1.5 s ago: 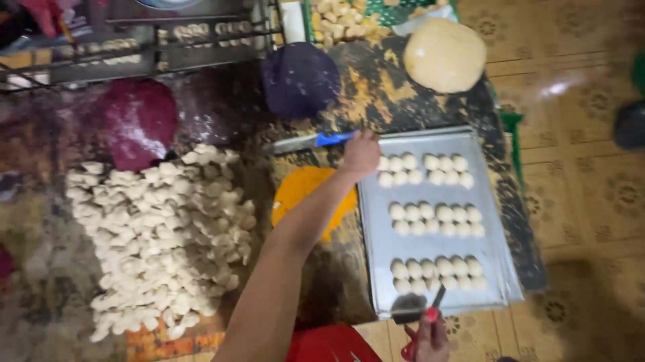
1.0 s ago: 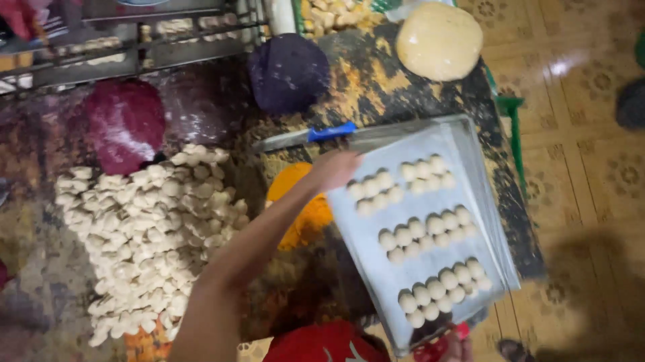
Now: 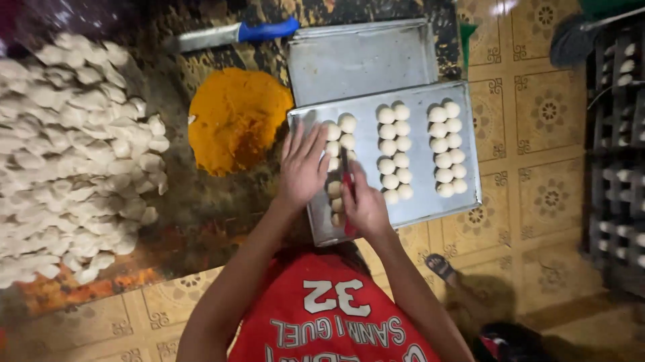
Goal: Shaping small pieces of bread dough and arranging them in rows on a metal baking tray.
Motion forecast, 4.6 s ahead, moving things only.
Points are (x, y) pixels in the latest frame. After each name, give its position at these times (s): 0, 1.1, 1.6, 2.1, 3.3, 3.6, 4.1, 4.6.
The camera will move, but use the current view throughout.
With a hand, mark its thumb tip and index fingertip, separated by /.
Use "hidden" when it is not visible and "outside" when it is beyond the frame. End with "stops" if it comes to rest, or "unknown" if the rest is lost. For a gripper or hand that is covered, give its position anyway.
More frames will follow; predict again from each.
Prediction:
red box cutter: (348, 189) (351, 225) (354, 237) (348, 245) (367, 216) (367, 241) (395, 221) (401, 169)
left hand: (328, 155)/(327, 130) (326, 190)/(328, 174) (333, 183)/(326, 170) (332, 218)/(331, 199) (343, 153)/(343, 137) (349, 203)/(350, 185) (359, 205)/(360, 186) (386, 125)/(386, 108)
right hand: (343, 187)/(350, 161) (347, 224)/(348, 198) (349, 231)/(350, 210) (337, 242)/(336, 217) (353, 196)/(352, 175) (354, 222)/(353, 204) (389, 222)/(389, 198) (393, 161)/(390, 138)

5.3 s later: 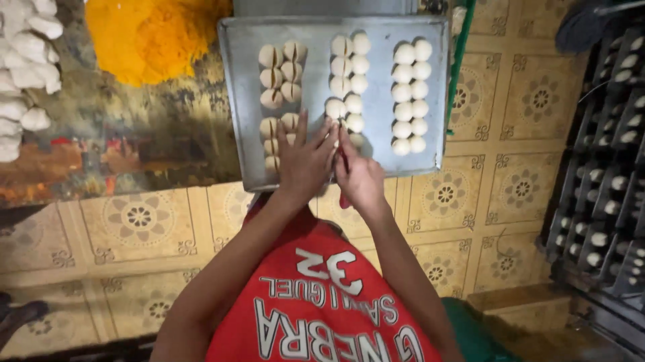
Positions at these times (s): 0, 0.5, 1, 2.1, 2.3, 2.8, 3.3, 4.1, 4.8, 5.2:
red box cutter: (343, 166) (371, 82) (375, 135) (416, 80) (418, 108) (418, 146) (436, 191) (443, 136) (437, 203) (434, 162)
left hand: (334, 146)/(338, 125) (352, 60)/(357, 34) (360, 70)/(362, 46) (404, 61)/(410, 34) (407, 54)/(412, 36) (412, 115)/(415, 94) (409, 144)/(415, 123) (427, 83)/(432, 62) (425, 142)/(429, 123) (246, 124)/(218, 113)
right hand: (334, 162)/(334, 132) (362, 76)/(367, 46) (364, 115)/(363, 92) (412, 79)/(416, 50) (408, 93)/(406, 68) (411, 141)/(413, 112) (428, 187)/(423, 163) (432, 125)/(429, 101) (429, 195)/(426, 176) (447, 155)/(443, 158)

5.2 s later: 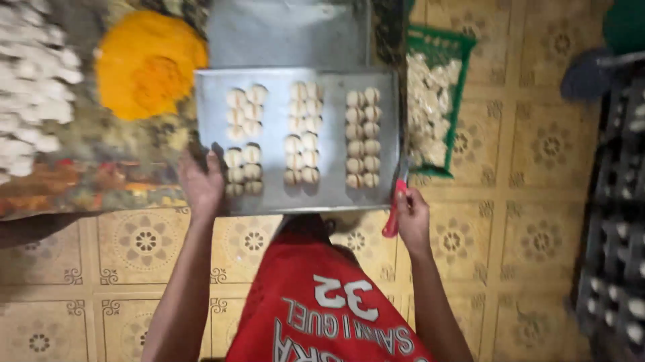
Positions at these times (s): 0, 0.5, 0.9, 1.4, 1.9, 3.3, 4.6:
metal baking tray with rows of dough balls: (298, 141) (285, 149) (289, 139) stops
red box cutter: (397, 199) (389, 144) (317, 171) (246, 97) (259, 91) (340, 103) (243, 158)
left hand: (212, 153)/(188, 143) (193, 218)/(206, 219) (262, 227)/(263, 234) (244, 87)/(236, 51) (253, 85)/(248, 45) (323, 80)/(324, 48) (236, 143)/(233, 112)
right hand: (409, 192)/(406, 196) (393, 133)/(395, 136) (311, 160)/(312, 153) (243, 94)/(244, 63) (251, 84)/(255, 58) (332, 92)/(334, 68) (235, 153)/(240, 125)

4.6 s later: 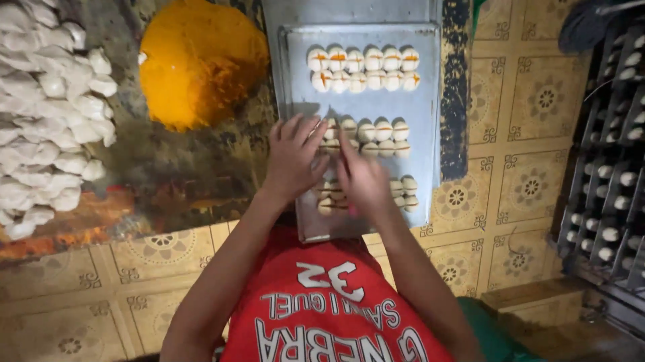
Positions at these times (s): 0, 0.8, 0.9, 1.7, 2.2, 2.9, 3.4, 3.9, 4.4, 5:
red box cutter: (346, 171) (395, 167) (402, 186) (448, 189) (360, 247) (354, 240) (395, 268) (435, 232) (446, 216) (483, 233)
left hand: (325, 152)/(327, 121) (371, 151)/(376, 124) (373, 150)/(377, 125) (409, 152)/(416, 126) (323, 215)/(325, 188) (338, 216)/(340, 193) (360, 212)/(364, 192) (393, 214)/(401, 189) (419, 207)/(426, 184) (377, 236)/(373, 229)
right hand: (336, 166)/(336, 134) (382, 172)/(381, 140) (388, 187)/(386, 157) (427, 195)/(423, 166) (348, 241)/(348, 212) (347, 231)/(345, 203) (384, 259)/(377, 232) (416, 236)/(414, 209) (427, 216)/(428, 191) (470, 222)/(478, 195)

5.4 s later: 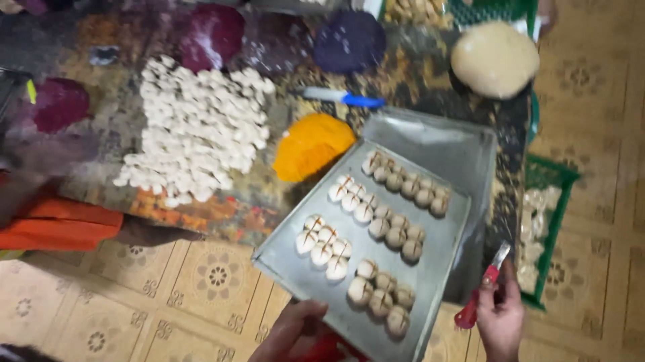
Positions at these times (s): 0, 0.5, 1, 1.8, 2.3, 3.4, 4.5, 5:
metal baking tray with rows of dough balls: (371, 241) (271, 120) (277, 8) (296, 0) outside stops
red box cutter: (485, 287) (385, 229) (374, 214) (364, 189) (345, 188) (244, 169) stops
small white dough piece: hidden hidden hidden hidden hidden (224, 171) (243, 168) (243, 176)
left hand: (331, 306)/(345, 281) (236, 178)/(235, 173) (265, 92)/(274, 69) (289, 4)/(306, 1) (261, 120)/(268, 125) (228, 183)/(232, 163) (245, 172)/(253, 176) (246, 184)/(251, 177)
right hand: (487, 279)/(505, 260) (386, 223)/(405, 212) (373, 208)/(392, 206) (365, 185)/(379, 184) (344, 186)/(357, 184) (288, 177)/(290, 166) (239, 189)/(236, 181) (238, 186)/(244, 176)

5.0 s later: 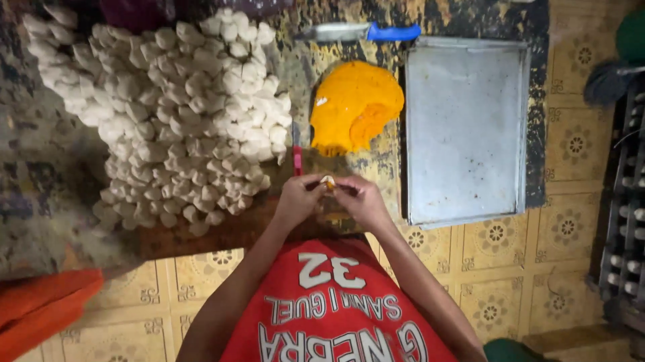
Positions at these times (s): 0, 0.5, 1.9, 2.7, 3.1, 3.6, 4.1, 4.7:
small white dough piece: (328, 183) (342, 185) (424, 95) (435, 74) stops
small white dough piece: hidden hidden hidden (302, 160) (327, 193) (330, 172) (333, 180) (350, 186)
left hand: (330, 190)/(328, 178) (343, 188)/(344, 177) (371, 157)/(371, 140) (308, 160)/(307, 162) (334, 200)/(331, 191) (333, 173)/(332, 169) (336, 189)/(337, 181) (351, 188)/(352, 182)
right hand: (331, 198)/(332, 183) (352, 184)/(345, 176) (423, 95)/(424, 96) (365, 148)/(370, 135) (358, 147)/(362, 145) (351, 195)/(336, 174) (338, 184)/(339, 174) (353, 188)/(348, 183)

